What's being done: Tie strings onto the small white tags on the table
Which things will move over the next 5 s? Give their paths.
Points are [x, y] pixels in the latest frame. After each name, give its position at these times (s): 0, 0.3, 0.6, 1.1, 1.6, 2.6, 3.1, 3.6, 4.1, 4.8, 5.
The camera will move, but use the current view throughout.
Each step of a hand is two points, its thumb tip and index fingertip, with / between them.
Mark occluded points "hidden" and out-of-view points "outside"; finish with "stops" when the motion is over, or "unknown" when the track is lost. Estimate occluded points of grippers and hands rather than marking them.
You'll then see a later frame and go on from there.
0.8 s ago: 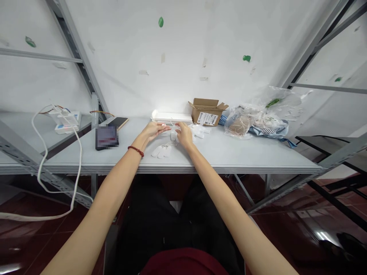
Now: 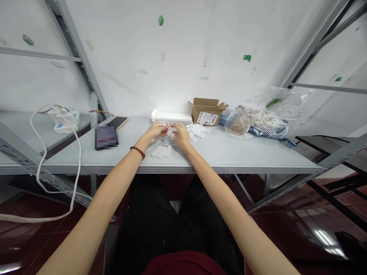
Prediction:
small white tag: [171, 130] [171, 130] [171, 129] [172, 129] [172, 129] [173, 132] [179, 133] hidden hidden hidden hidden
small white tag: hidden hidden hidden hidden hidden hidden hidden hidden [169, 148] [167, 128] [168, 128]
left hand: [172, 125]/[168, 130] [173, 127]/[169, 130] [173, 128]/[169, 127] [173, 128]/[169, 129] [173, 126]/[170, 131] [175, 129]/[170, 132] [156, 128]/[160, 123] [158, 128]/[161, 125] [160, 131]/[159, 132] [168, 125]/[166, 126] [169, 126]/[168, 125]
right hand: [175, 132]/[169, 129] [175, 132]/[170, 128] [174, 131]/[173, 126] [175, 130]/[174, 126] [174, 130]/[171, 127] [175, 124]/[176, 134] [182, 129]/[182, 127] [162, 144]/[164, 145] [166, 149]/[169, 144] [168, 131]/[171, 128] [170, 128]/[172, 130]

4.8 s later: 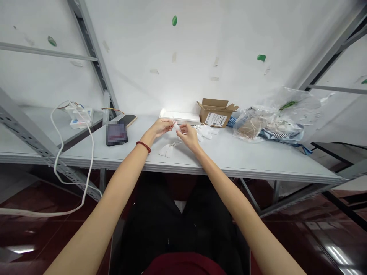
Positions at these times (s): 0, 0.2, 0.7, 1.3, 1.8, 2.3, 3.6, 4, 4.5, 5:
small white tag: [175, 127] [176, 128] [180, 131] [182, 132] [183, 131] [184, 131] [183, 131] [182, 131] [190, 133] hidden
left hand: [177, 124]/[174, 125] [178, 125]/[177, 125] [181, 127]/[176, 131] [183, 126]/[178, 132] [184, 126]/[180, 132] [185, 126]/[179, 132] [184, 124]/[180, 130] [183, 124]/[179, 131] [175, 126]/[173, 127] [171, 128]/[173, 128]
right hand: [176, 130]/[180, 127] [178, 127]/[180, 129] [183, 125]/[184, 131] [184, 120]/[187, 134] [185, 119]/[188, 133] [185, 120]/[186, 132] [186, 124]/[188, 133] [185, 125]/[188, 133] [192, 127]/[191, 131] [178, 139]/[176, 140]

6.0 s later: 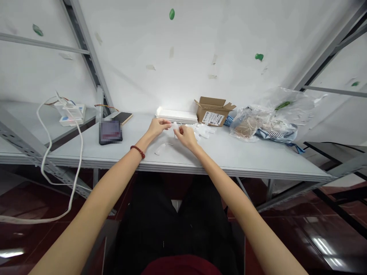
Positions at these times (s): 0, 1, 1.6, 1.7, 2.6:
small white tag: [175, 127] [177, 130] [177, 128] [178, 134] [178, 135]
left hand: [174, 126]/[171, 125] [177, 128]/[172, 127] [172, 122]/[171, 124] [166, 123]/[166, 125] [164, 128]/[164, 126]
right hand: [175, 130]/[178, 135] [178, 133]/[177, 126] [178, 131]/[177, 124] [180, 130]/[179, 124] [181, 130]/[181, 125]

